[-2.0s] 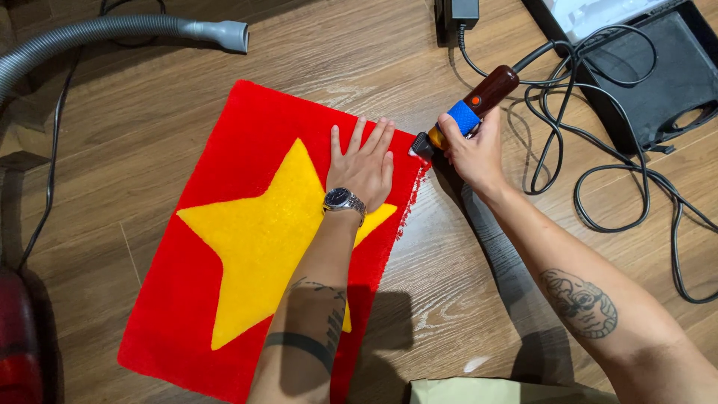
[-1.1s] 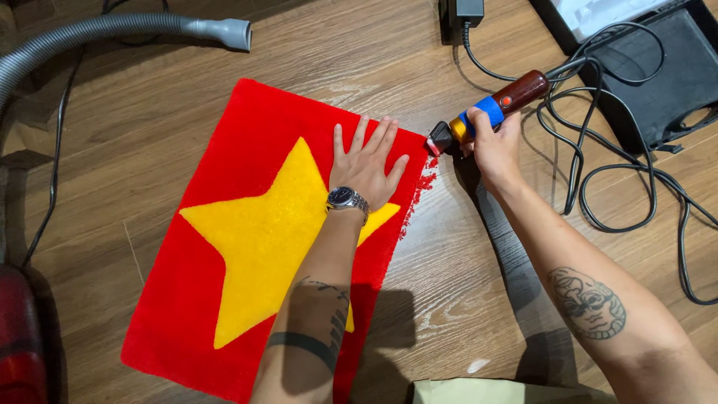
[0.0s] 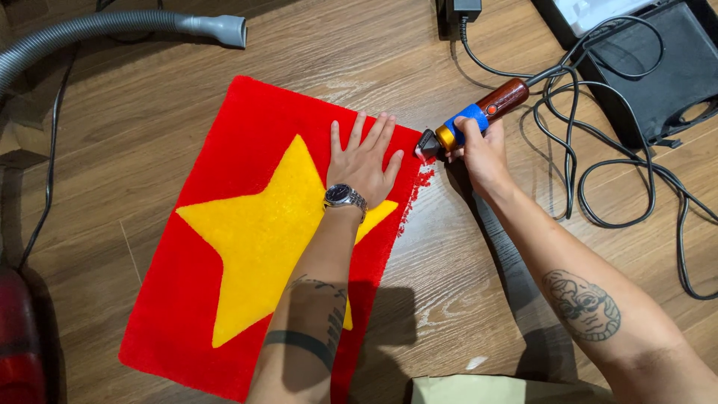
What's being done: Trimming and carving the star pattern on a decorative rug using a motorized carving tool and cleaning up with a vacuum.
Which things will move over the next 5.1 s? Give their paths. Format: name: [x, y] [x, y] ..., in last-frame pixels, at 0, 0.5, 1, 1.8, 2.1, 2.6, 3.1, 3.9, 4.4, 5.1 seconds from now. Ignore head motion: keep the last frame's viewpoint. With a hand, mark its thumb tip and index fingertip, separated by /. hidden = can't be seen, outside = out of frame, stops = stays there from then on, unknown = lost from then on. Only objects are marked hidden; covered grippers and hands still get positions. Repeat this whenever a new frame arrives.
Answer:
corded electric rug trimmer with blue grip: [473, 118] [468, 124] [465, 124] [460, 133] [476, 107] [458, 115] [453, 125] [470, 148] [494, 136] [420, 109]
left hand: [397, 152]/[390, 119] [395, 152]/[389, 119] [388, 149]/[391, 119] [390, 148]/[395, 121] [390, 148]/[398, 123] [388, 148]/[397, 124] [387, 147]/[398, 123] [388, 149]/[397, 123] [378, 158]/[379, 127] [350, 184]/[351, 154]
right hand: [459, 119]/[472, 111] [456, 124]/[468, 118] [451, 125]/[465, 118] [443, 133]/[461, 124] [457, 102]/[484, 95] [435, 113]/[462, 102] [430, 125]/[454, 113] [444, 158]/[471, 129] [467, 143]/[502, 122] [398, 115]/[424, 96]

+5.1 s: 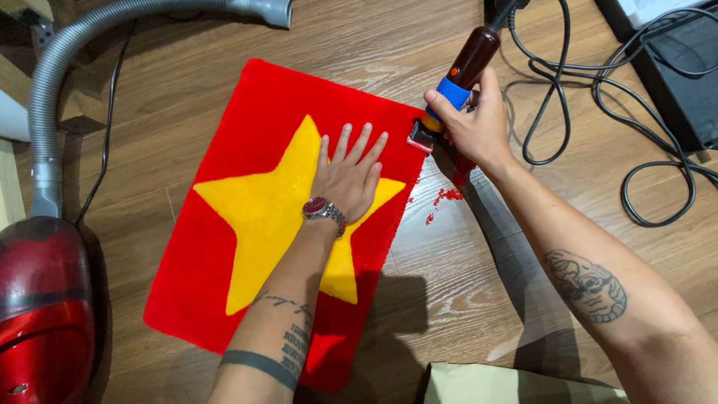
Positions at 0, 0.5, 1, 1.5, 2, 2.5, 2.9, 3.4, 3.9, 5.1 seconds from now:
corded electric rug trimmer with blue grip: [454, 90] [443, 101] [439, 112] [483, 107] [482, 109] [476, 113] [472, 118] [468, 124] [463, 130] [460, 133]
right hand: [431, 96]/[459, 76] [421, 111]/[443, 84] [416, 115]/[440, 95] [470, 103]/[489, 95] [474, 106]/[488, 100] [466, 110]/[477, 103] [463, 117]/[473, 111] [460, 122]/[470, 116] [455, 129]/[463, 121] [451, 135]/[462, 124]

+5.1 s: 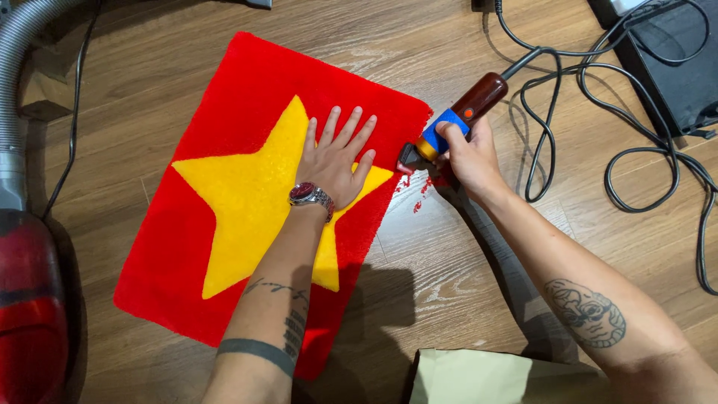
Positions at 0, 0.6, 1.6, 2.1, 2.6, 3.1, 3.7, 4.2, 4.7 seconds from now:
corded electric rug trimmer with blue grip: [452, 122] [457, 115] [453, 113] [447, 124] [470, 111] [468, 119] [459, 127] [463, 121] [455, 134]
left hand: [369, 154]/[373, 122] [370, 153]/[374, 122] [369, 153]/[373, 121] [368, 154]/[372, 122] [383, 169]/[373, 122] [381, 163]/[374, 122] stops
right hand: [443, 124]/[454, 114] [445, 114]/[459, 109] [439, 110]/[458, 105] [431, 123]/[450, 117] [460, 107]/[477, 102] [461, 113]/[468, 115] [452, 123]/[457, 124] [455, 120]/[464, 115] [447, 134]/[453, 133]

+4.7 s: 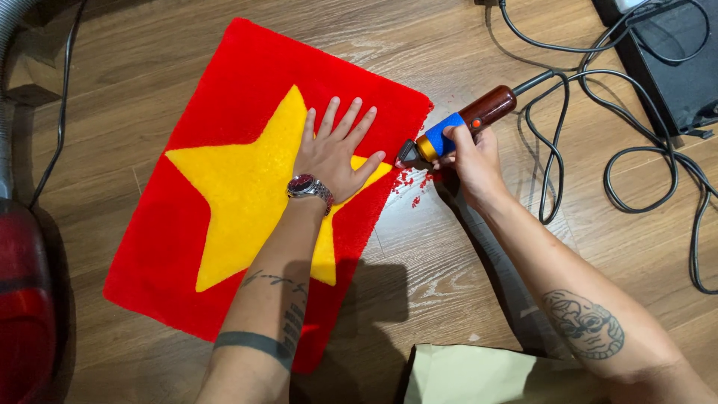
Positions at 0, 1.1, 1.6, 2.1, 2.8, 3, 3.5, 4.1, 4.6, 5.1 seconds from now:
corded electric rug trimmer with blue grip: [454, 129] [475, 128] [467, 127] [454, 128] [459, 124] [453, 125] [445, 132] [446, 134] [446, 133] [451, 128]
left hand: [378, 156]/[373, 114] [389, 167]/[363, 123] [399, 170]/[362, 121] [358, 189]/[331, 140] unknown
right hand: [447, 129]/[452, 128] [470, 120]/[481, 123] [458, 119]/[474, 121] [447, 125]/[461, 124] [449, 119]/[464, 119] [443, 122]/[459, 120] [434, 128]/[448, 128] [439, 131]/[452, 129] [435, 127]/[451, 126] [443, 118]/[459, 118]

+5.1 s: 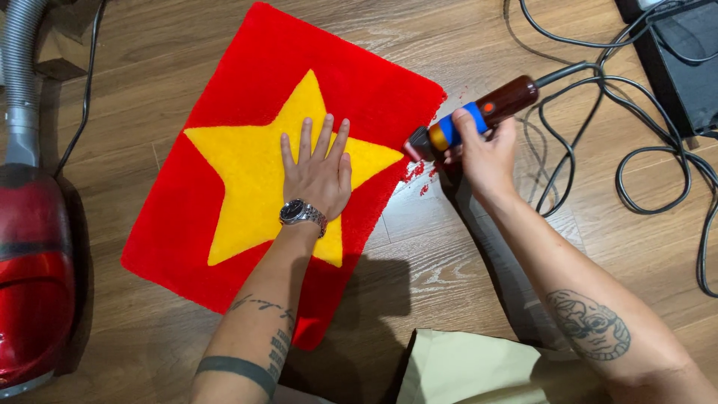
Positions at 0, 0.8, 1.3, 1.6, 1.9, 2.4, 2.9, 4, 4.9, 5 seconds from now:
corded electric rug trimmer with blue grip: [470, 119] [462, 116] [459, 115] [454, 124] [452, 127] [448, 134] [471, 122] [463, 130] [454, 123] [451, 124]
right hand: [463, 109]/[479, 109] [448, 111]/[471, 112] [447, 108]/[469, 110] [440, 113]/[462, 113] [436, 117]/[459, 118] [433, 125]/[451, 125] [462, 114]/[482, 113] [460, 121]/[469, 124] [447, 115]/[464, 115] [442, 113]/[459, 114]

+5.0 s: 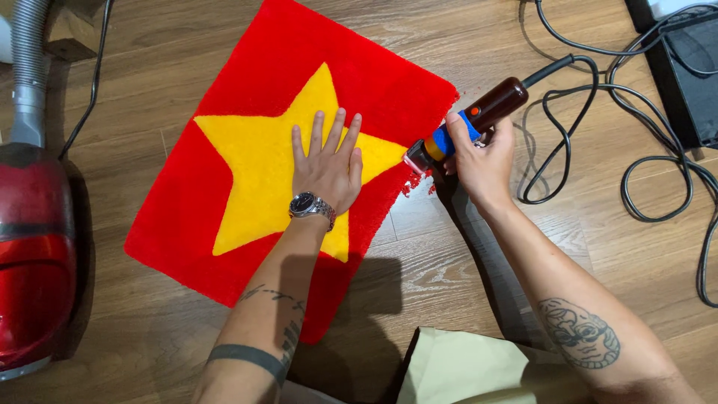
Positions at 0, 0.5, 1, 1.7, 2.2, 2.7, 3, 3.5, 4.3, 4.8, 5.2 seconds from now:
corded electric rug trimmer with blue grip: [466, 125] [456, 129] [450, 135] [474, 147] [497, 134] [469, 130] [466, 131] [448, 140] [438, 152] [459, 142] [453, 150]
left hand: [356, 152]/[358, 120] [354, 152]/[357, 122] [353, 152]/[356, 121] [358, 153]/[358, 122] [373, 195]/[352, 145] [358, 182]/[352, 147] [349, 180]/[352, 147] stops
right hand: [458, 113]/[474, 115] [443, 117]/[463, 117] [437, 125]/[454, 128] [454, 148]/[478, 135] [489, 124]/[510, 122] [464, 115]/[482, 118] [457, 114]/[479, 117] [437, 119]/[459, 123] [426, 141]/[447, 133] [460, 133]/[471, 134] [452, 142]/[461, 143]

